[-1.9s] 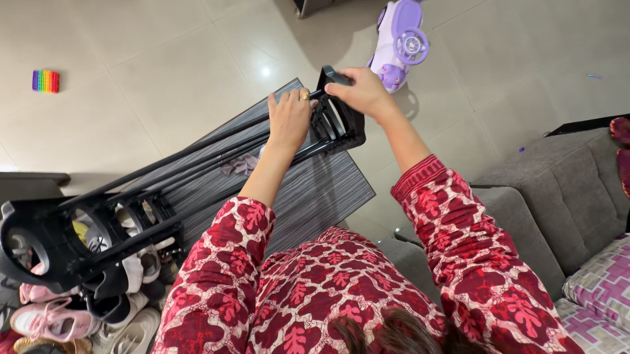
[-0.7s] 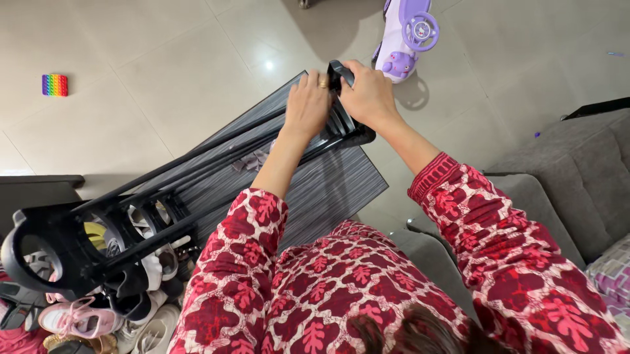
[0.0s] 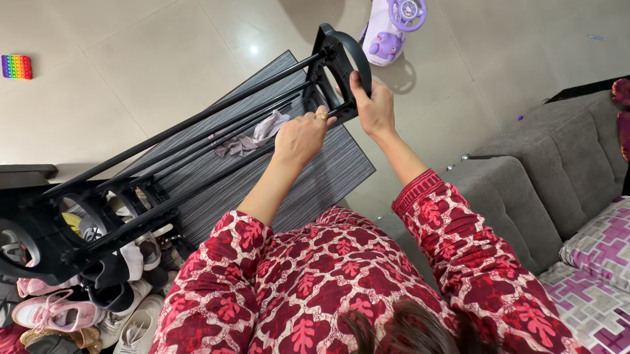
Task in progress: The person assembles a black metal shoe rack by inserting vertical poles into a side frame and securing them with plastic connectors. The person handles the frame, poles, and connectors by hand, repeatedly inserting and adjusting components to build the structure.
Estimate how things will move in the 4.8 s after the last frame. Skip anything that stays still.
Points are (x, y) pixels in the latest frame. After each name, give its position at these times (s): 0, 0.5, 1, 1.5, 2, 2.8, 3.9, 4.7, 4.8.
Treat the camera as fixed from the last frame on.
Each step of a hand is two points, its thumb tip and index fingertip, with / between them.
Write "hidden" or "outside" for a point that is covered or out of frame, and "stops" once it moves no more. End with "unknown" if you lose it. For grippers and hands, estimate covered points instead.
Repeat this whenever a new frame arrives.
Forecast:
black shoe rack: (192, 157) (191, 157) (190, 160) (189, 162) (195, 160) (215, 160) (230, 177) (225, 160) (221, 161)
left hand: (335, 121)/(318, 116) (334, 121)/(318, 117) (305, 71)/(293, 68) (304, 70)/(291, 71) (307, 68)/(291, 73) (324, 73)/(310, 77) (41, 262)/(2, 250) (334, 139)/(311, 119) (334, 131)/(311, 118)
right hand: (353, 73)/(345, 87) (354, 73)/(355, 101) (355, 83)/(356, 76) (350, 84)/(354, 76) (383, 65)/(350, 85) outside (383, 42)/(352, 55) (406, 52)/(363, 52) (436, 40)/(388, 41)

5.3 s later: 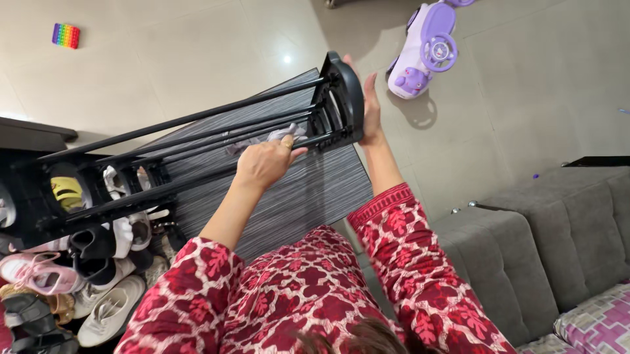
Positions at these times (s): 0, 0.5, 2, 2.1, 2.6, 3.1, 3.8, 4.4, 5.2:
left hand: (305, 151)/(284, 144) (309, 152)/(290, 140) (288, 110)/(266, 108) (283, 110)/(260, 108) (286, 111)/(262, 111) (292, 112)/(266, 112) (299, 154)/(283, 135) (299, 159)/(282, 149) (289, 153)/(290, 141)
right hand: (376, 78)/(345, 62) (406, 67)/(375, 50) (382, 21)/(342, 10) (422, 13)/(381, 1) (344, 46)/(314, 42) (383, 33)/(336, 30) (386, 75)/(355, 68) (384, 85)/(357, 66) (341, 107)/(347, 87)

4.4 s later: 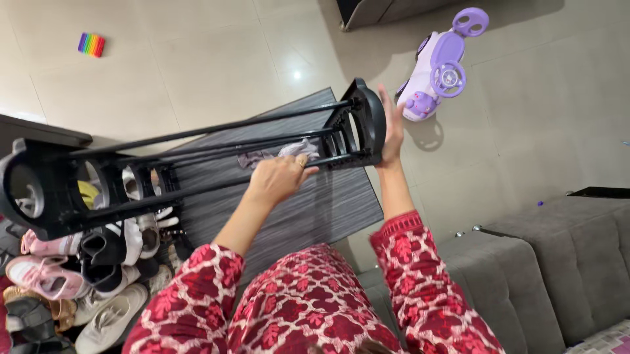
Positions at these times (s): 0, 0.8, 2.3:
black shoe rack: (212, 160) (208, 161) (238, 169)
left hand: (315, 171)/(300, 160) (306, 165)/(308, 153) (326, 130)/(325, 123)
right hand: (403, 104)/(377, 84) (360, 123)/(366, 104) (351, 123)/(354, 109)

